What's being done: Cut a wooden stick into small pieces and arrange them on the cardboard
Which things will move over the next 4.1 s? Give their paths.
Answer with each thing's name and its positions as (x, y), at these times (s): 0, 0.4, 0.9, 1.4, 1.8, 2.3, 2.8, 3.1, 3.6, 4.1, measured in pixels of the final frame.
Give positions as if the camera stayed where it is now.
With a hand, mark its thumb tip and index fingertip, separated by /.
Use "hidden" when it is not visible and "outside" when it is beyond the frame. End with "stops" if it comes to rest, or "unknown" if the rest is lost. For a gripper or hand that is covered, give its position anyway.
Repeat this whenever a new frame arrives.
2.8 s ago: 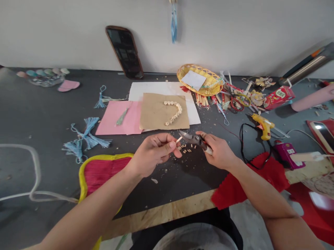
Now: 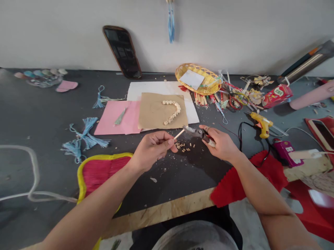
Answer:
thin wooden stick: (176, 137) (175, 135) (176, 139) (176, 138) (177, 144) (176, 136) (176, 139) (175, 138) (176, 143) (175, 137)
left hand: (177, 140)/(173, 146) (178, 138)/(175, 140) (179, 142)/(173, 148) (178, 141)/(172, 147) (179, 149)/(173, 153) (178, 139)/(174, 145) (178, 142)/(173, 147) (178, 141)/(171, 147) (178, 145)/(174, 150) (177, 139)/(174, 145)

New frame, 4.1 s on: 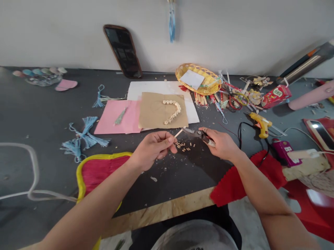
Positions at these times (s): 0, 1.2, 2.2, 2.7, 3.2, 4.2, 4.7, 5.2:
thin wooden stick: (176, 136) (175, 135) (179, 145) (176, 136) (178, 136) (173, 133) (171, 130) (171, 128)
pruning shears with red and white handles: (199, 134) (198, 134) (201, 139) (208, 124) (209, 123) (203, 126) (199, 131) (199, 132)
left hand: (178, 139)/(174, 144) (178, 139)/(176, 140) (180, 149)/(176, 153) (177, 140)/(176, 143) (179, 140)/(177, 142) (176, 136)/(175, 136) (173, 132)/(174, 133) (173, 131)/(174, 133)
right hand: (207, 142)/(199, 131) (205, 143)/(197, 129) (208, 142)/(197, 127) (207, 133)/(210, 123) (207, 132)/(210, 133) (211, 141)/(201, 131) (208, 146)/(199, 141) (207, 145)/(200, 140)

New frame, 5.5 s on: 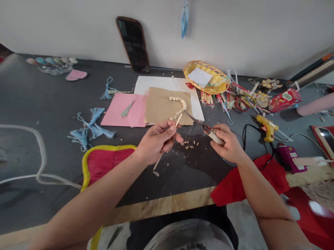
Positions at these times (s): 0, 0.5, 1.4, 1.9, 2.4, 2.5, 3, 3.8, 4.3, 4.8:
thin wooden stick: (176, 124) (181, 129) (183, 134) (182, 138) (183, 136) (183, 137) (185, 140) (184, 136) (185, 133) (185, 137)
pruning shears with red and white handles: (206, 128) (207, 130) (205, 133) (204, 134) (203, 134) (203, 134) (203, 138) (203, 130) stops
left hand: (180, 126)/(179, 129) (184, 132)/(185, 129) (186, 134)/(190, 132) (187, 135)/(192, 132) (186, 135)/(191, 131) (187, 136)/(192, 132) (188, 140)/(193, 137) (182, 138)/(181, 146) (186, 136)/(183, 142) (187, 140)/(181, 145)
right hand: (212, 142)/(210, 141) (211, 143)/(205, 136) (210, 146)/(203, 139) (209, 148)/(202, 140) (209, 146)/(203, 131) (207, 146)/(204, 128) (206, 146)/(199, 135) (209, 141)/(205, 123) stops

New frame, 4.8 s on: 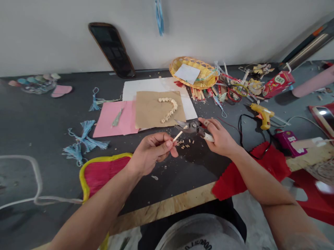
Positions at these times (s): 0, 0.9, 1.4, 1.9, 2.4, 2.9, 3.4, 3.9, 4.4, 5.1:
thin wooden stick: (175, 139) (175, 138) (176, 140) (175, 142) (176, 145) (173, 133) (175, 140) (171, 135) (182, 142) (184, 146)
pruning shears with red and white handles: (197, 128) (196, 129) (197, 129) (198, 132) (197, 132) (196, 125) (197, 131) (205, 114) (211, 117) (212, 116)
left hand: (176, 142)/(173, 147) (177, 141)/(171, 147) (178, 145)/(171, 149) (178, 146)/(174, 152) (178, 151)/(176, 156) (176, 137)/(173, 137) (177, 145)/(172, 149) (171, 143)/(171, 147) (179, 145)/(179, 150) (176, 148)/(180, 150)
right hand: (205, 137)/(197, 119) (205, 137)/(196, 121) (205, 138)/(196, 121) (206, 138)/(196, 123) (206, 139)/(195, 123) (207, 135)/(198, 121) (206, 138)/(196, 122) (211, 125)/(211, 107) (211, 123)/(209, 125) (194, 143)/(194, 147)

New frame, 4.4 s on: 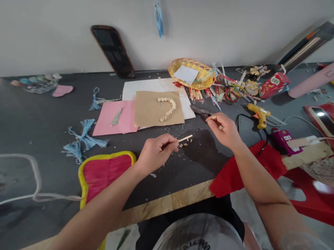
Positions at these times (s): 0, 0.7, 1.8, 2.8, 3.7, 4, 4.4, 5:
thin wooden stick: (180, 140) (182, 144) (176, 136) (178, 134) (175, 138) (171, 137) (175, 138) (177, 136)
left hand: (177, 143)/(177, 148) (173, 146)/(177, 148) (171, 139)/(173, 139) (174, 137)/(175, 136) (172, 140)/(174, 140) (168, 138)/(169, 138) (171, 140)/(174, 140) (170, 138)/(174, 140)
right hand: (208, 122)/(206, 123) (191, 140)/(192, 146) (197, 134)/(201, 142) (207, 123)/(202, 124) (203, 127)/(200, 126) (200, 128)/(194, 126) (200, 132)/(194, 127) (176, 100)/(174, 98)

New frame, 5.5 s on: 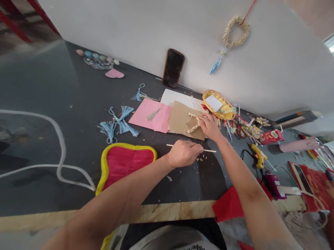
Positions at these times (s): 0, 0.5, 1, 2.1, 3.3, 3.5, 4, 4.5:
right hand: (200, 121)/(198, 118) (200, 121)/(198, 118) (208, 125)/(204, 121) (204, 125)/(200, 124) (198, 117)/(191, 113) (201, 117)/(194, 113) (202, 118)/(195, 115) (205, 120)/(197, 117)

